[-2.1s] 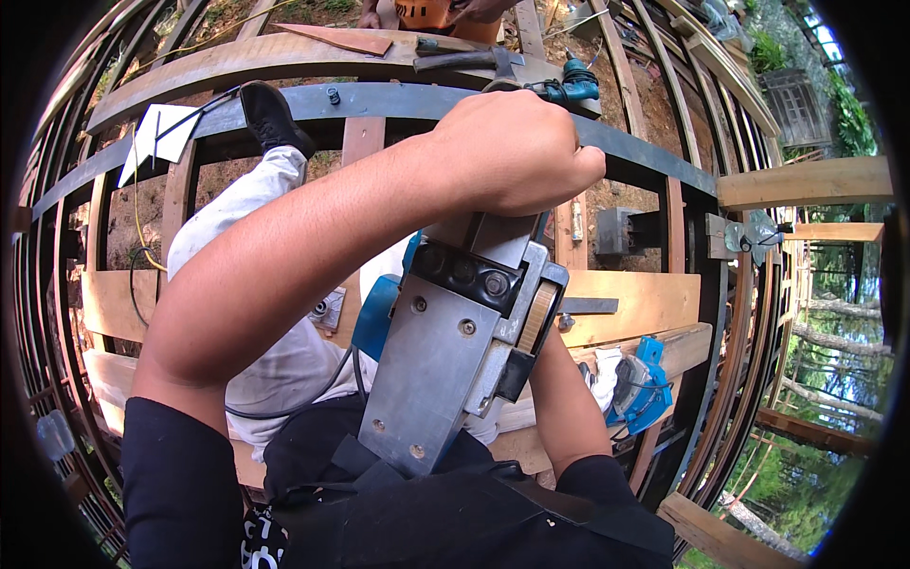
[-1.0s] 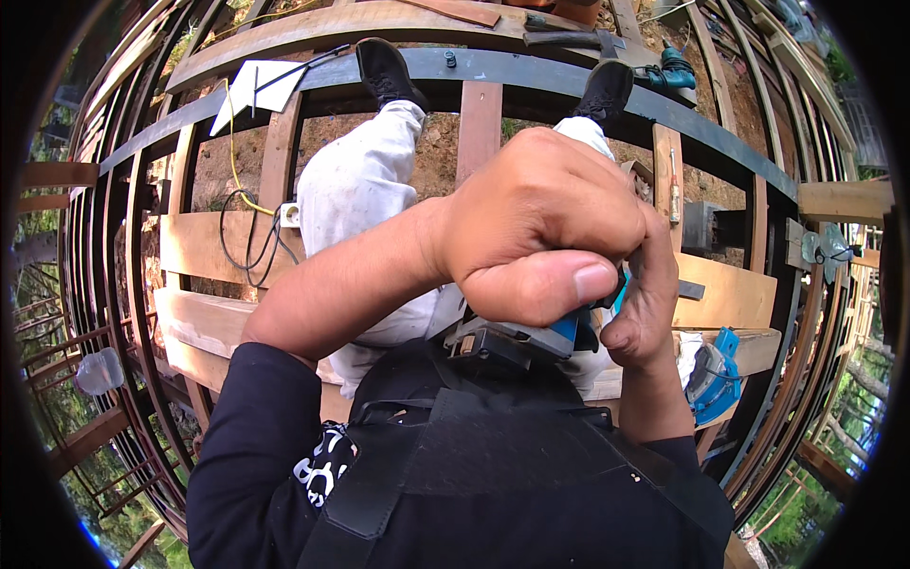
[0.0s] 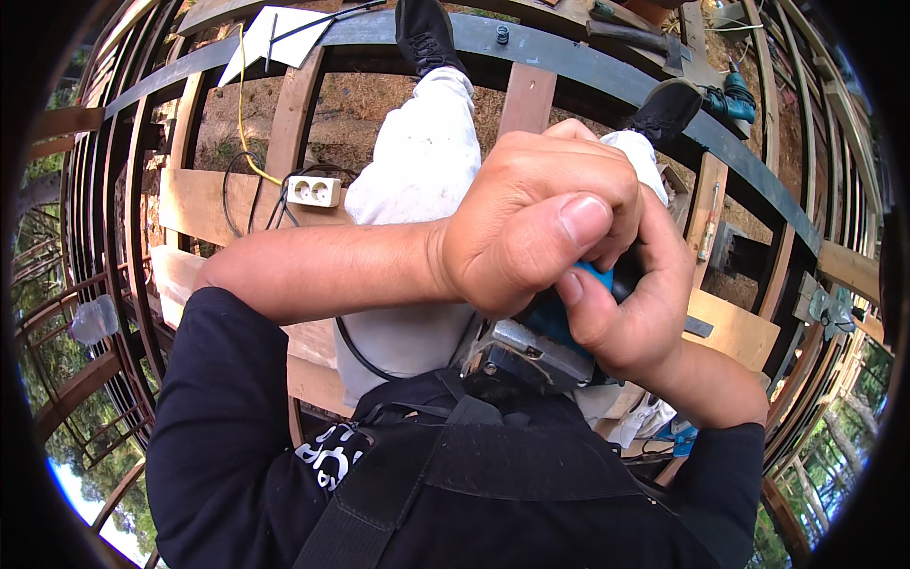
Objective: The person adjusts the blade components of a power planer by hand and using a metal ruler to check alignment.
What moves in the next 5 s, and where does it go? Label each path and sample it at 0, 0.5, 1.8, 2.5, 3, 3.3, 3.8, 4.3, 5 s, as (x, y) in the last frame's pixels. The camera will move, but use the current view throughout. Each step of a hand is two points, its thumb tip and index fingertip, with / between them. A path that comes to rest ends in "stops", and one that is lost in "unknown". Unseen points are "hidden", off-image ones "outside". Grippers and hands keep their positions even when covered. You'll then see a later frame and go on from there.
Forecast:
blue power planer: (547, 330) (553, 333) (587, 316) (612, 322) (619, 324) (617, 323) (595, 332) (607, 353) (604, 347)
left hand: (602, 231)/(577, 251) (643, 177)/(599, 230) (754, 202)/(718, 196) (759, 182)/(720, 193) (760, 187)/(724, 191) (754, 196)/(724, 182) (774, 232)/(739, 213) (769, 246)/(741, 232) (751, 257)/(723, 230)
right hand: (558, 287)/(582, 215) (584, 353)/(648, 235) (663, 255)/(661, 214) (696, 292)/(659, 225) (714, 271)/(644, 227) (721, 263)/(653, 212) (712, 276)/(672, 225) (695, 295)/(672, 251) (693, 298)/(679, 232)

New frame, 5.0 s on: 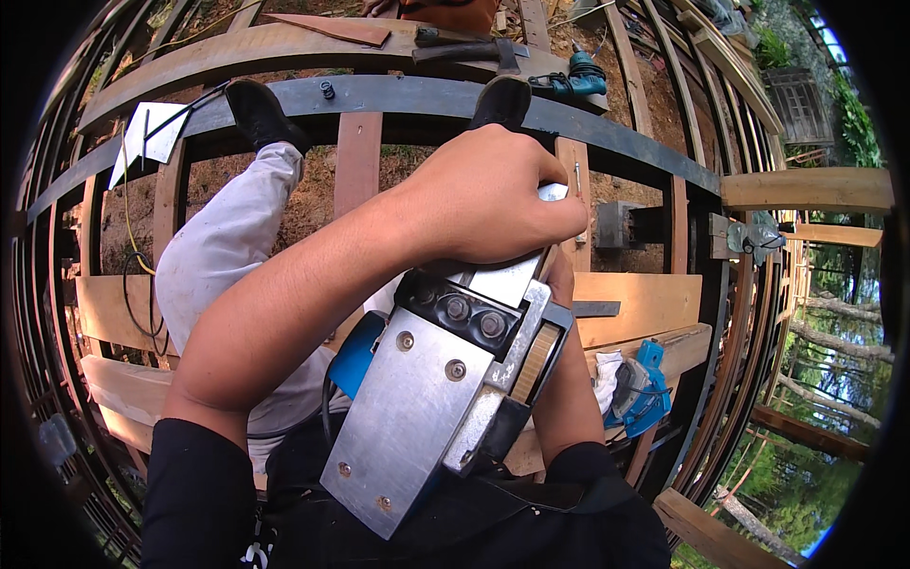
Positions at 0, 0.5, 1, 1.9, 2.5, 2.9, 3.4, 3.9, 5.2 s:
blue power planer: (441, 363) (430, 345) (423, 347) (461, 243) (472, 245) (461, 246) (451, 241) (453, 241) (231, 324)
left hand: (569, 211)/(537, 199) (537, 171)/(507, 191) (524, 170)/(498, 189) (495, 119)/(500, 159) (481, 107)/(489, 149) (483, 111)/(488, 155) (479, 109)/(484, 151) (483, 111)/(486, 153) (177, 279)/(248, 245)
right hand: (533, 282)/(507, 222) (512, 235)/(473, 209) (559, 263)/(515, 242) (479, 279)/(464, 263) (481, 278)/(469, 253) (477, 276)/(466, 257) (469, 275)/(458, 257) (471, 274)/(460, 258) (281, 319)/(261, 291)

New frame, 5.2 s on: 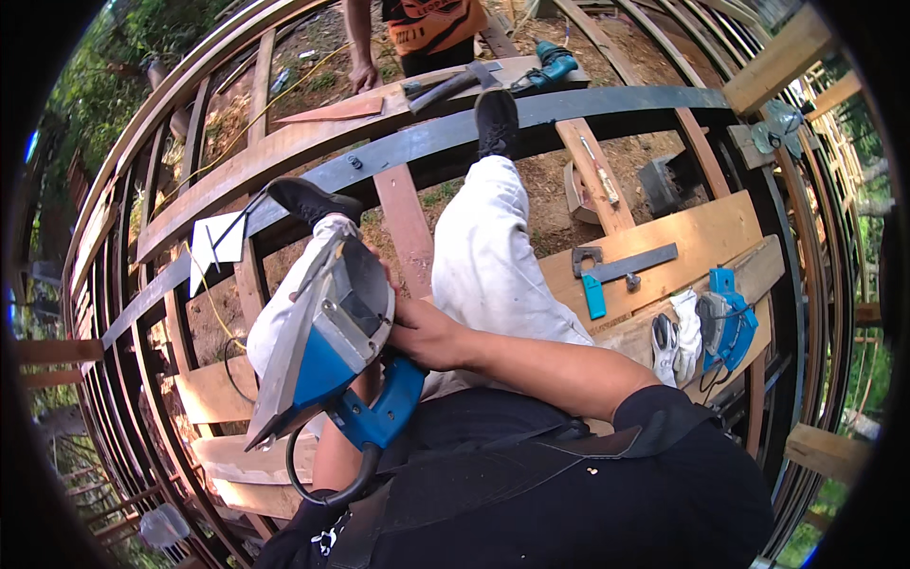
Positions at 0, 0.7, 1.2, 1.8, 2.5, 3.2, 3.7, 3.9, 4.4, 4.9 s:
blue power planer: (334, 341) (355, 360) (358, 369) (439, 261) (476, 269) (477, 280) (472, 276) (469, 277) (465, 264) (468, 262)
metal try square ruler with teal handle: (621, 267) (628, 269) (639, 265) (600, 73) (532, 203) (519, 213) (520, 211) (525, 206) (539, 193) (542, 196)
left hand: (285, 313)/(335, 279) (288, 314)/(333, 285) (287, 332)/(328, 299) (302, 255)/(351, 201) (350, 242)/(387, 212) (353, 238)/(370, 211) (371, 240)/(391, 213) (373, 240)/(390, 214) (394, 217)/(399, 200) (386, 204)/(402, 190)
right hand: (375, 328)/(355, 314) (596, 302)/(615, 291) (606, 293)/(623, 283) (707, 181)/(684, 164) (657, 241)/(646, 226) (644, 229)/(627, 225) (631, 236)/(630, 228) (631, 233)/(627, 226) (637, 236)/(631, 228) (638, 235)/(634, 227)

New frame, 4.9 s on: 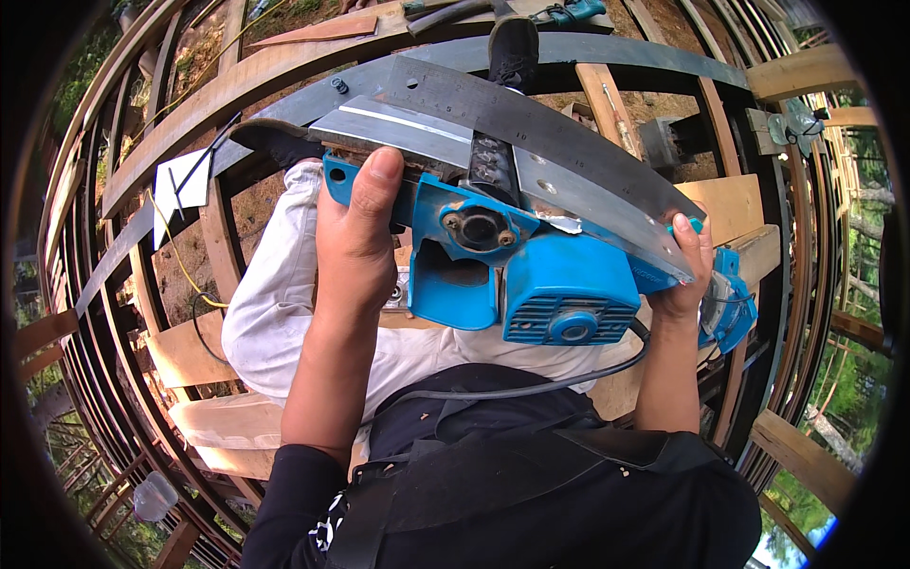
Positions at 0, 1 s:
left hand: (387, 147)/(404, 125) (374, 122)/(409, 130)

